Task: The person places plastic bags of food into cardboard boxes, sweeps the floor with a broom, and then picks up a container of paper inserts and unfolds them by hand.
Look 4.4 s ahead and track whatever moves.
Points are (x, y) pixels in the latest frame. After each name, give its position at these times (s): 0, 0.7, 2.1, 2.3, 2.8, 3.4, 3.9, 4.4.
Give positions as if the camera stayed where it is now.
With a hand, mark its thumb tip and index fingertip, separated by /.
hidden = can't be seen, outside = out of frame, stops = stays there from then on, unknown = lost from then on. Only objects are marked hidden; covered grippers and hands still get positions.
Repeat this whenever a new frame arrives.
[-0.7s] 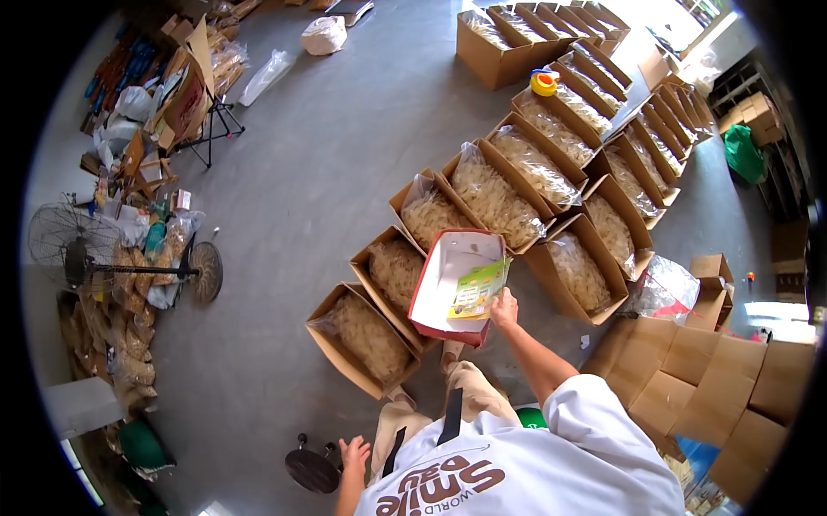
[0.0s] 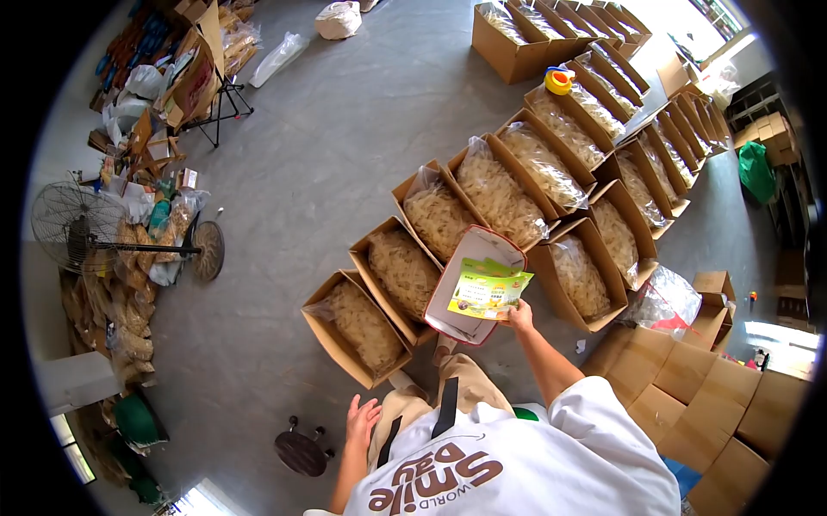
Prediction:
green and yellow printed label sheet: (488, 294) (410, 354) hidden hidden (323, 432) (308, 417) (313, 417) (330, 411)
left hand: (369, 405)/(357, 396) (399, 359)/(405, 355) (348, 418)/(355, 415) (348, 416)/(355, 413) (351, 412)/(358, 409) (342, 415)/(348, 413) (347, 420)/(351, 416) (351, 426)/(353, 425)
right hand: (511, 307)/(511, 299) (453, 374)/(433, 357) (342, 428)/(346, 426) (344, 426)/(349, 424) (349, 416)/(355, 412) (345, 422)/(345, 417) (349, 426)/(348, 420) (366, 400)/(370, 402)

